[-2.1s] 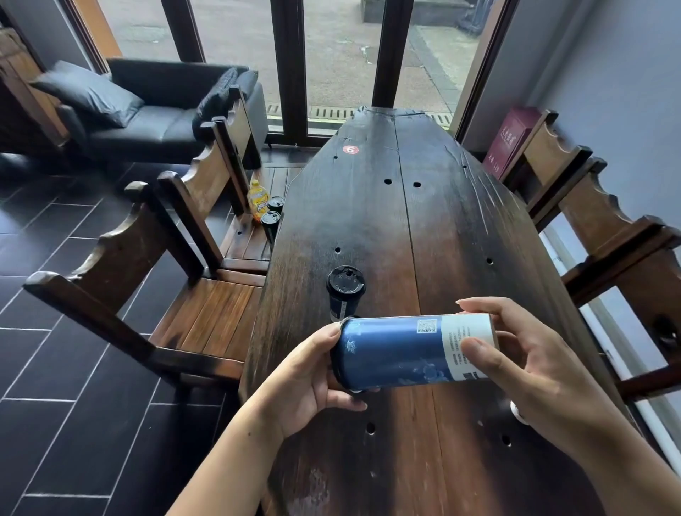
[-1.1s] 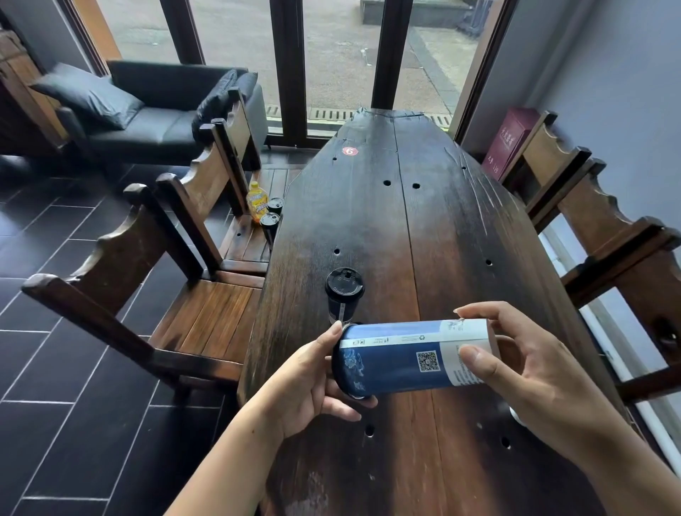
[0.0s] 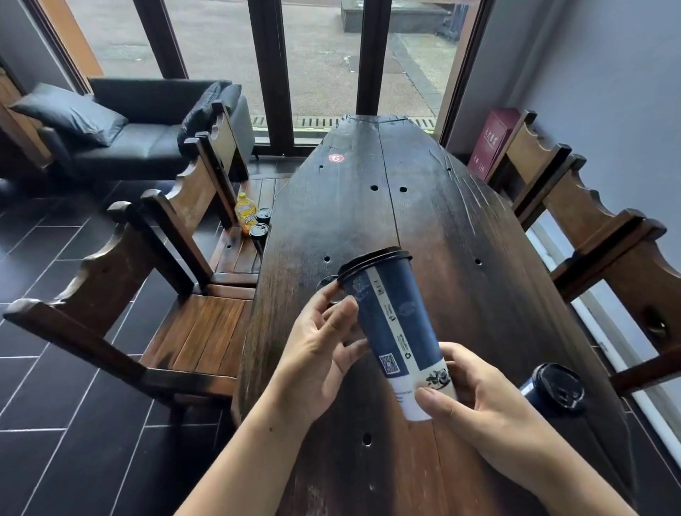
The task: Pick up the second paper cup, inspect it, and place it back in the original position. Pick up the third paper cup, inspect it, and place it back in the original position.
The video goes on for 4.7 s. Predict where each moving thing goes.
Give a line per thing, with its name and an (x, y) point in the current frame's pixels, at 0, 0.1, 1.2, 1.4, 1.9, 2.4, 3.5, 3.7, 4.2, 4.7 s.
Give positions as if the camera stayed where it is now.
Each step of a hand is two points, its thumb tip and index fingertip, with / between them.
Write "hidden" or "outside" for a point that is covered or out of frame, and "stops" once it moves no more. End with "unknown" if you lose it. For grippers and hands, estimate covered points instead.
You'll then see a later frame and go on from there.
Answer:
blue paper cup with black lid: (396, 330) (393, 326) (420, 311) (414, 302) stops
blue paper cup with black lid: (551, 392) (551, 392) (551, 392) (551, 392) (551, 392) (551, 392) (551, 392) (555, 388) (535, 388) (528, 364)
left hand: (364, 305)/(364, 284) (386, 321)/(381, 298) (418, 329)/(413, 309) (413, 326)/(403, 301) (407, 326)/(397, 302) (403, 346)/(388, 313) (507, 406)/(495, 373) (526, 411)/(507, 366) (532, 406)/(535, 373) (528, 391)/(516, 349)
right hand: (418, 396)/(410, 355) (412, 391)/(407, 352) (417, 331)/(417, 313) (414, 324)/(413, 308) (413, 322)/(414, 305) (412, 348)/(423, 323) (571, 406)/(580, 375) (550, 396)/(578, 361) (546, 386)/(556, 351) (574, 332)/(525, 291)

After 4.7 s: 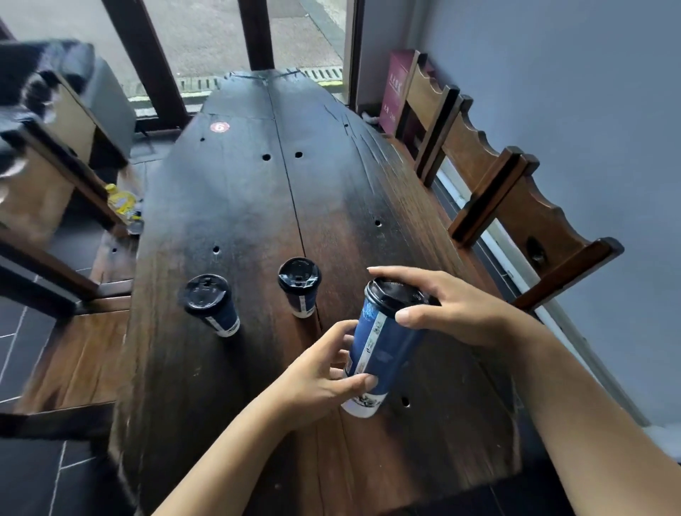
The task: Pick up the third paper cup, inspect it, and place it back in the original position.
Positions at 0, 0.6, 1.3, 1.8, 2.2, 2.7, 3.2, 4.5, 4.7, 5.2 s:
blue paper cup with black lid: (380, 347) (266, 348) (258, 339) (265, 345) (304, 374) (324, 360) (326, 372) stops
left hand: (376, 378)/(372, 330) (218, 432)/(226, 347) (217, 409)/(215, 333) (215, 400)/(227, 333) (292, 399)/(285, 352) (315, 386)/(312, 343) (315, 387)/(314, 347) (318, 385)/(312, 353) (319, 385)/(311, 348) (319, 392)/(316, 350)
right hand: (397, 316)/(367, 270) (205, 269)/(186, 257) (189, 247)/(176, 236) (205, 270)/(187, 250) (275, 329)/(262, 298) (307, 335)/(305, 326) (285, 331)/(304, 336) (297, 329)/(311, 342) stops

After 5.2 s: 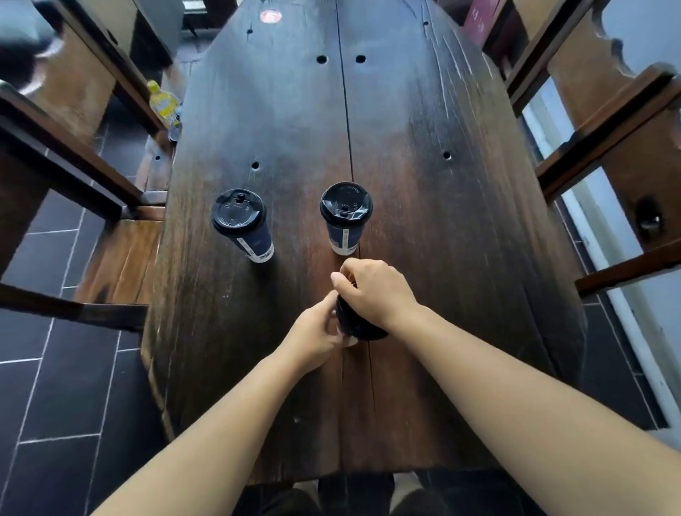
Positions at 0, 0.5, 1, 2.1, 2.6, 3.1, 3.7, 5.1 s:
blue paper cup with black lid: (360, 317) (402, 315) (471, 274) (418, 284) (409, 240) (382, 313) (405, 323) (418, 332)
left hand: (354, 339)/(356, 294) (419, 328)/(387, 281) (486, 252)/(434, 208) (437, 289)/(392, 227) (363, 311)/(342, 269) (267, 252)/(316, 283) (281, 281)/(330, 280) (287, 326)/(329, 267)
right hand: (336, 271)/(349, 286) (435, 220)/(395, 214) outside/(428, 123) (539, 175)/(420, 162) (588, 313)/(474, 247) (532, 329)/(470, 238) outside/(498, 235) unknown

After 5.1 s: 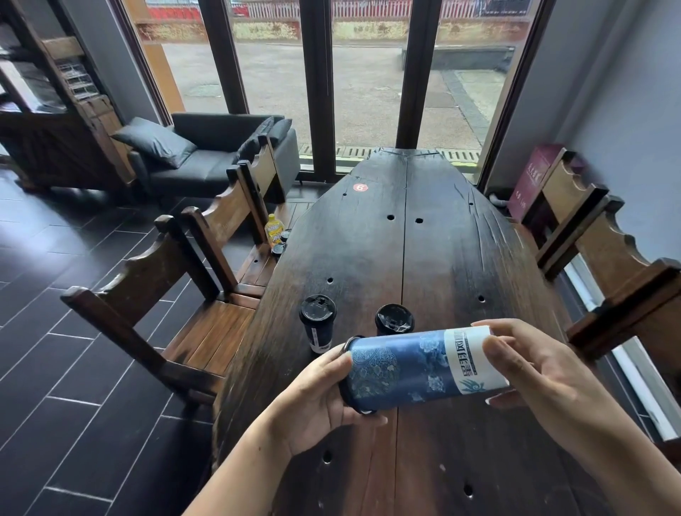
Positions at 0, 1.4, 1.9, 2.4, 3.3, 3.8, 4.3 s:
blue paper cup with black lid: (422, 368) (416, 368) (419, 365) (417, 366) (421, 358) (408, 355) (422, 343)
left hand: (366, 358)/(384, 345) (357, 361)/(370, 350) (359, 376)/(365, 334) (357, 340)/(390, 351) (357, 350)/(371, 331) (349, 332)/(356, 313) (402, 291)/(381, 270)
right hand: (507, 348)/(468, 330) (484, 344)/(459, 324) (482, 342)/(465, 325) (480, 355)/(461, 319) (481, 344)/(463, 324) (464, 372)/(449, 340) (434, 404)/(432, 360)

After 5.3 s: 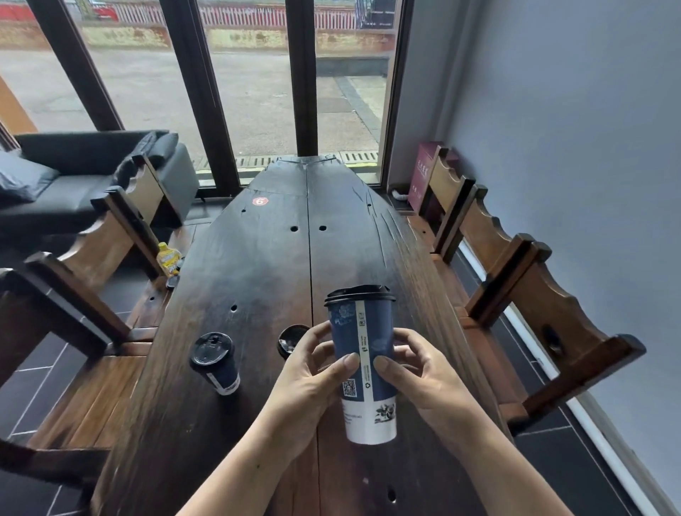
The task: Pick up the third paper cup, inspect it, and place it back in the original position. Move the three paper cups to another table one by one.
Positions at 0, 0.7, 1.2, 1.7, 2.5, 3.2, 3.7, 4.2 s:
blue paper cup with black lid: (364, 362) (378, 337) (381, 339) (382, 342) stops
left hand: (361, 365)/(348, 329) (380, 347)/(367, 321) (377, 355)/(366, 327) (376, 363)/(365, 335) (364, 397)/(347, 363) (320, 420)/(308, 395) (229, 428)/(223, 408) (212, 398)/(199, 362)
right hand: (373, 359)/(372, 333) (384, 353)/(381, 332) (384, 360)/(384, 337) (385, 364)/(386, 341) (382, 397)/(396, 367) (367, 421)/(376, 399) (270, 416)/(280, 396) (214, 388)/(236, 356)

